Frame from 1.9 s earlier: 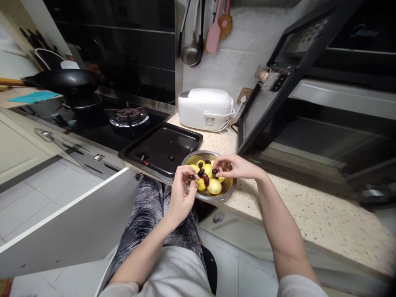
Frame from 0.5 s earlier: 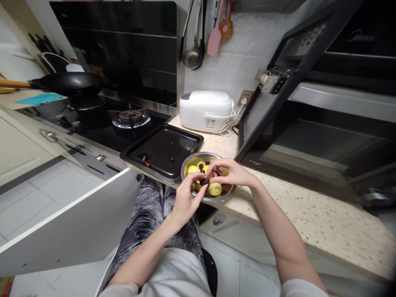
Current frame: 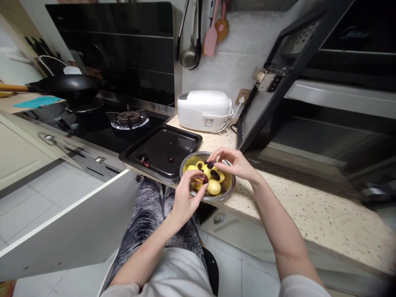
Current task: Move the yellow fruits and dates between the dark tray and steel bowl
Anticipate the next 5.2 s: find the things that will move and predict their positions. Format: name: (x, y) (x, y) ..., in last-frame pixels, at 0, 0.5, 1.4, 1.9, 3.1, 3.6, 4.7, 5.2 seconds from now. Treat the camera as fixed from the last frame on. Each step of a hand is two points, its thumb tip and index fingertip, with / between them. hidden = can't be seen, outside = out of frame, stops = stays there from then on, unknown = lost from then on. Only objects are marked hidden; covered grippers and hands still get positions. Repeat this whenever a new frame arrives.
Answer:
dark red date: (171, 159) (171, 159) (171, 159) (171, 159) (173, 159) (198, 160) hidden hidden
dark red date: (144, 161) (144, 161) (157, 156) (163, 154) hidden hidden hidden hidden
left hand: (206, 184)/(203, 174) (203, 182)/(203, 174) (155, 163)/(148, 156) (161, 163)/(166, 156) (172, 161)/(178, 160) (199, 162)/(205, 159) (195, 173)/(200, 171) (202, 179)/(207, 173)
right hand: (213, 165)/(211, 163) (214, 169)/(213, 169) (212, 163)/(212, 165) (212, 164)/(211, 166) (212, 164)/(211, 166) (210, 160)/(208, 160) (215, 164)/(212, 164) (205, 170)/(203, 168)

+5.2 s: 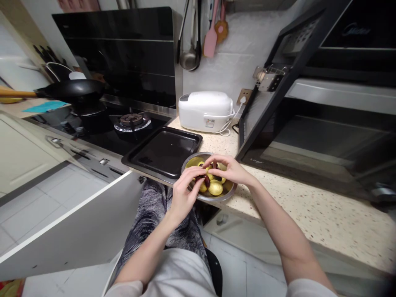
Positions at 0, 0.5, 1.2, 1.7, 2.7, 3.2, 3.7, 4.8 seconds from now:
left hand: (203, 180)/(208, 174) (203, 179)/(206, 170) (197, 177)/(199, 173) (196, 177)/(198, 174) (204, 168)/(205, 165) (190, 165)/(196, 162) (192, 164)/(196, 163) (203, 161)/(207, 162)
right hand: (206, 171)/(204, 169) (205, 172)/(203, 166) (209, 161)/(206, 161) (207, 163)/(207, 164) (209, 159)/(208, 162) (210, 158)/(209, 161) (211, 157)/(210, 159) (211, 156)/(210, 159)

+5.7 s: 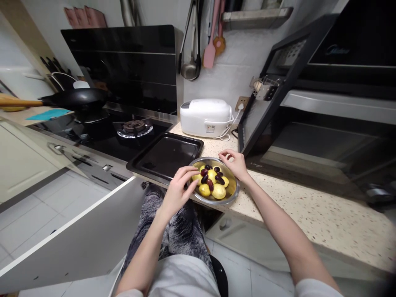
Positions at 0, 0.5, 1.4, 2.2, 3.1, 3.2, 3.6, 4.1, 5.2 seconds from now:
dark red date: (210, 185) (210, 185) hidden hidden (213, 185) (213, 185) (213, 183) (164, 168) (158, 166)
left hand: (197, 181)/(201, 175) (218, 200)/(226, 168) (224, 188)/(222, 181) (222, 184)/(224, 176) (221, 171)/(219, 172) (218, 164)/(217, 166) (173, 154)/(172, 154) (154, 161)/(153, 163) (204, 177)/(211, 172)
right hand: (220, 155)/(219, 157) (221, 154)/(220, 157) (222, 155)/(220, 158) (228, 173)/(227, 176) (222, 183)/(226, 173) (220, 183)/(226, 173) (212, 184)/(212, 184) (165, 170)/(161, 170) (200, 183)/(199, 187)

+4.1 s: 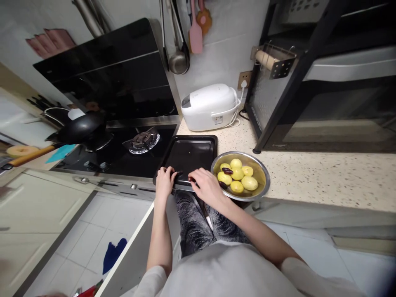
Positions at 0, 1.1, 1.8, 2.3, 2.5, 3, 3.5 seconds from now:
dark red date: (227, 171) hidden (226, 170) (224, 171) (219, 170) (216, 169) hidden
left hand: (176, 172)/(175, 173) (231, 177)/(237, 169) (229, 177)/(230, 170) (228, 174)/(229, 172) (225, 172)/(225, 170) (219, 171)/(222, 168) (180, 170)/(185, 169)
right hand: (193, 180)/(188, 181) (230, 184)/(230, 188) (231, 185)/(231, 184) (237, 175)/(238, 177) (233, 174)/(232, 176) (229, 173)/(226, 176) (258, 174)/(264, 169)

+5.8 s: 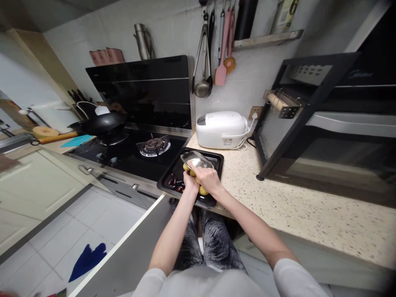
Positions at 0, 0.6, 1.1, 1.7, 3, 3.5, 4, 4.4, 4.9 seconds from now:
steel bowl: (197, 163) (228, 161) (244, 194) (241, 198) stops
yellow fruit: hidden (196, 172) (192, 173) (193, 172) (242, 191) (235, 189) (237, 194) (239, 195) (242, 192)
yellow fruit: (204, 191) (204, 191) (204, 191) (204, 191) (204, 191) (204, 191) (210, 186) (217, 183) (233, 190)
left hand: (189, 168)/(192, 167) (193, 171)/(191, 169) (195, 172)/(192, 168) (197, 171)/(193, 168) unknown
right hand: (198, 172)/(189, 162) (243, 165)/(240, 156) (263, 194)/(261, 187) (259, 197)/(255, 193) (241, 193)/(243, 186) (241, 193)/(242, 188) (240, 198)/(234, 186) (241, 197)/(239, 189) (242, 193)/(242, 187)

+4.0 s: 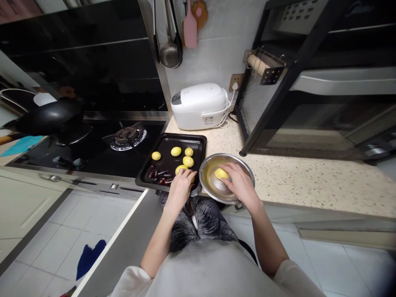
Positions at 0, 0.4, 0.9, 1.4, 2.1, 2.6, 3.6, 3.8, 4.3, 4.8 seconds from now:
yellow fruit: (194, 173) (199, 169) (217, 171) stops
yellow fruit: (181, 168) (181, 168) (181, 168) (181, 168) (185, 171) (219, 180) (236, 182) (235, 182) (238, 182) (241, 185)
left hand: (191, 182)/(198, 174) (202, 172)/(205, 164) (216, 175)/(219, 170) (212, 170)/(219, 166) (184, 176)/(186, 166) (217, 188)/(219, 176) (217, 192)/(220, 185) (206, 182)/(209, 173) (191, 168)/(192, 156) (200, 175)/(206, 162)
right hand: (224, 178)/(218, 167) (225, 177)/(223, 169) (226, 173)/(226, 167) (229, 173)/(227, 167) (231, 172)/(227, 168) (215, 185)/(215, 172) (236, 182)/(235, 178) stops

